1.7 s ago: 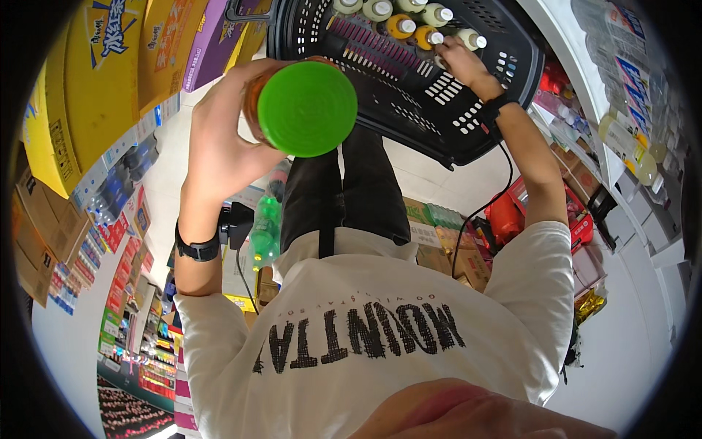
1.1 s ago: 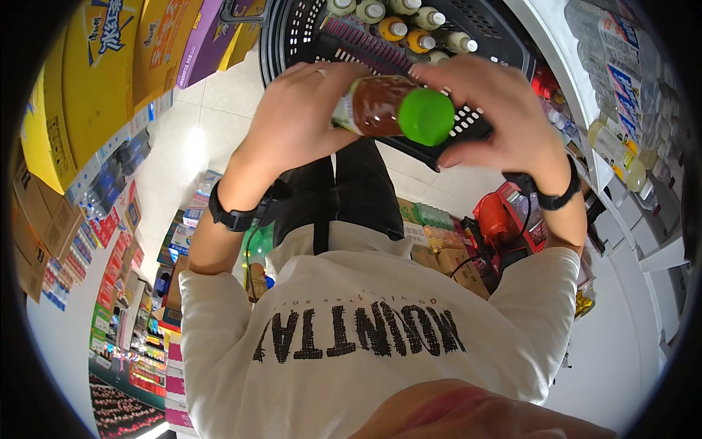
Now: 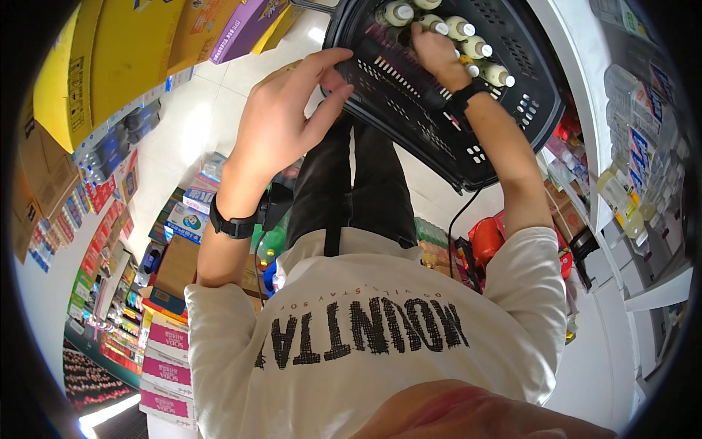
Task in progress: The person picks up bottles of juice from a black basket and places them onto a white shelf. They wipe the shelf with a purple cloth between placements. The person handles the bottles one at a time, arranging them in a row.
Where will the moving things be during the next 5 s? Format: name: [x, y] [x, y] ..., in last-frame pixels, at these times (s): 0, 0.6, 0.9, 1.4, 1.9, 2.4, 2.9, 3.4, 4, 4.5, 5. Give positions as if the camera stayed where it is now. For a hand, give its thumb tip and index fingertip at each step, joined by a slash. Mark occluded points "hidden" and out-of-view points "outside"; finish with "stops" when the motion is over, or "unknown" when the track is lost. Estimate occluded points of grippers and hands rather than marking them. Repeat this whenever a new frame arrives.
pale green drink bottle: hidden hidden hidden hidden hidden hidden hidden [629, 360] [494, 117] [377, 148] [483, 150]
orange juice bottle with dark label: hidden hidden hidden hidden hidden hidden hidden [601, 387] [498, 152] [447, 86] [450, 90]
left hand: [342, 91]/[347, 56] [335, 90]/[341, 57] [356, 89]/[380, 44] unknown
right hand: [413, 44]/[417, 30] [412, 44]/[420, 23] [502, 80]/[510, 77] [634, 302]/[638, 305] unknown

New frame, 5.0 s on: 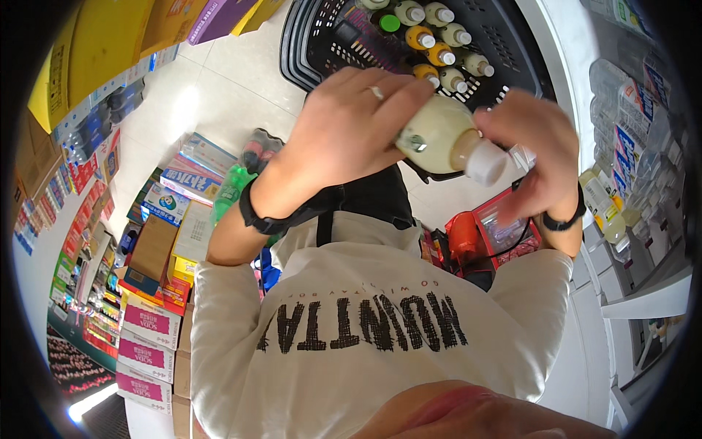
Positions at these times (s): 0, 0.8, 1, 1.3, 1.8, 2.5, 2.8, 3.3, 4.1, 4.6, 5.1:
pale green drink bottle: [441, 134] [402, 62] [406, 57] stops
orange juice bottle with dark label: hidden hidden hidden hidden hidden [662, 302] [667, 277] [653, 303] [538, 355] [443, 124] [379, 50]
orange juice bottle with dark label: hidden hidden hidden hidden hidden [675, 292] [675, 292] [666, 305] [563, 363] [283, 133] [248, 147]
left hand: [401, 136]/[425, 86] [345, 79]/[347, 33] [341, 82]/[341, 40] [335, 101]/[341, 58] [621, 281]/[662, 285] unknown
right hand: [469, 168]/[474, 112] [409, 70]/[398, 57] [416, 65]/[404, 49] [429, 70]/[425, 54] [651, 277]/[655, 274] unknown

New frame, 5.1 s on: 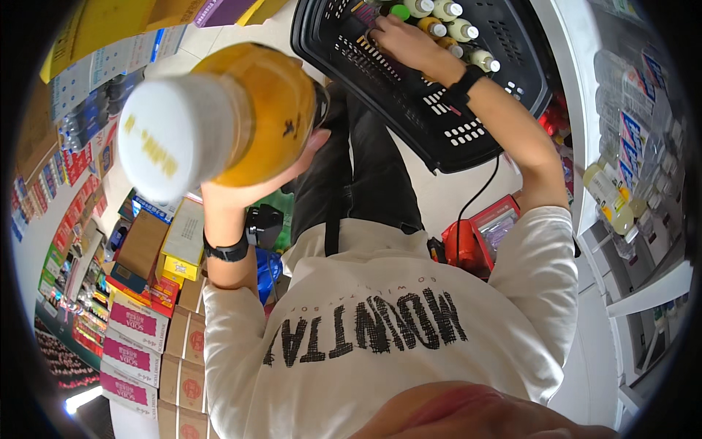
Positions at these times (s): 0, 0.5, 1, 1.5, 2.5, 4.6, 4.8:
orange juice bottle with dark label: [252, 115] [407, 91] [416, 59] [364, 15] [369, 10] stops
pale green drink bottle: hidden hidden hidden hidden hidden [633, 335] [606, 277]
left hand: [300, 138]/[282, 70] [395, 123]/[382, 35] [431, 66]/outside [349, 63]/[339, 38] [657, 195]/[677, 189] [605, 362]/[650, 334] [585, 322]/[624, 288]
right hand: [383, 43]/[377, 36] [424, 19]/outside [406, 29]/[411, 2] [371, 21]/[359, 3] [642, 230]/[657, 215] unknown

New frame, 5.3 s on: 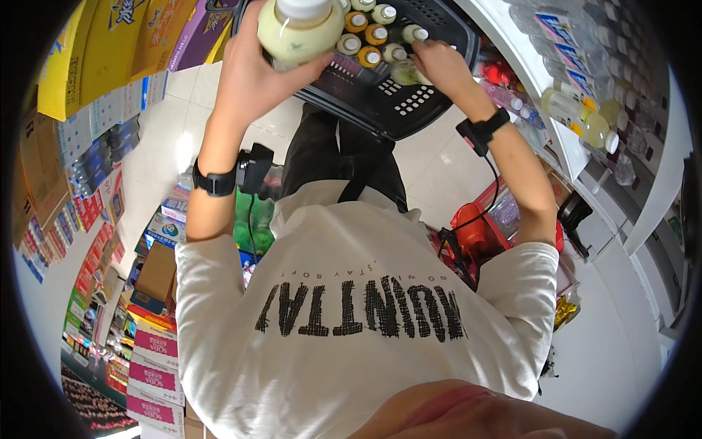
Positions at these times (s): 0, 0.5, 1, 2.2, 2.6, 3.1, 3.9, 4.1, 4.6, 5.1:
pale green drink bottle: [408, 72] [416, 57] stops
pale green drink bottle: [299, 29] [314, 77] [391, 87] [401, 75] stops
orange juice bottle with dark label: hidden hidden hidden hidden hidden hidden hidden hidden [635, 313] [461, 126]
orange juice bottle with dark label: hidden hidden hidden hidden hidden hidden hidden hidden [667, 293] [362, 63]
left hand: [319, 58]/[290, 7] [320, 92]/[296, 42] [371, 100]/[376, 51] [329, 69]/[328, 38] [541, 20]/[569, 1] unknown
right hand: [413, 55]/[420, 53] [421, 57]/[416, 51] [405, 92]/[396, 59] [414, 64]/[409, 51] [612, 122]/[623, 101] unknown

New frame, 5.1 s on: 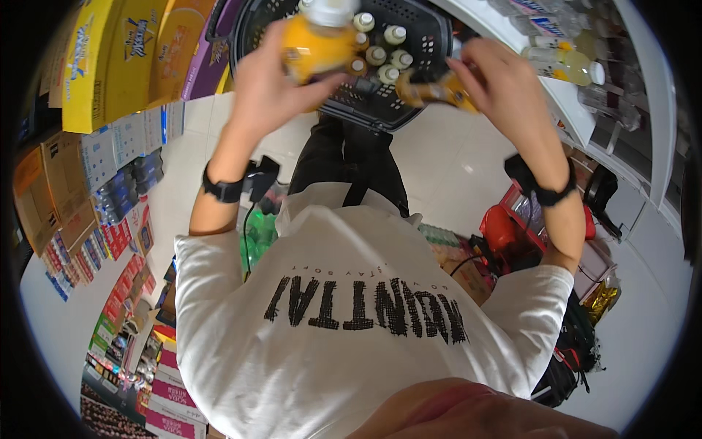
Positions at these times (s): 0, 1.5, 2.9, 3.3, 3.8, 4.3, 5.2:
orange juice bottle with dark label: [437, 90] [375, 37] stops
orange juice bottle with dark label: [318, 46] [344, 75] [293, 65] stops
left hand: [342, 78]/[316, 24] [334, 95]/[331, 48] [249, 96]/[242, 84] [238, 88]/[230, 75] outside unknown
right hand: [453, 61]/[470, 58] [363, 91]/[332, 53] [291, 58]/[284, 56] [342, 28]/[336, 21] [614, 119]/[624, 120] unknown

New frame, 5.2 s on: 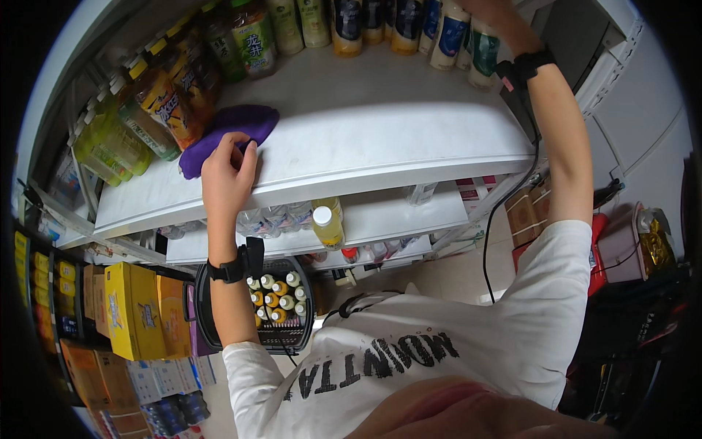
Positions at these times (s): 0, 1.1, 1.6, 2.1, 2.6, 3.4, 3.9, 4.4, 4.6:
cream bottle with green label: [484, 55] [195, 307] [264, 329] [288, 324] stops
cream bottle with blue label: [451, 37] [190, 282] [206, 350] [230, 355] [234, 328] [280, 329] [271, 328] stops
left hand: [253, 144]/[247, 141] [207, 314]/[181, 280] [215, 355]/[195, 345] [234, 358]/[216, 349] [239, 337]/[219, 322] [223, 352]/[213, 343] [220, 351]/[211, 341] [215, 262]/[209, 247] [239, 198]/[236, 185]
right hand: outside [134, 253]/[134, 246] [254, 324]/[253, 319] [274, 321]/[272, 319] [230, 333]/[222, 326] [283, 331]/[277, 330] [273, 323]/[266, 316] [278, 284]/[275, 269] [328, 227]/[318, 205]

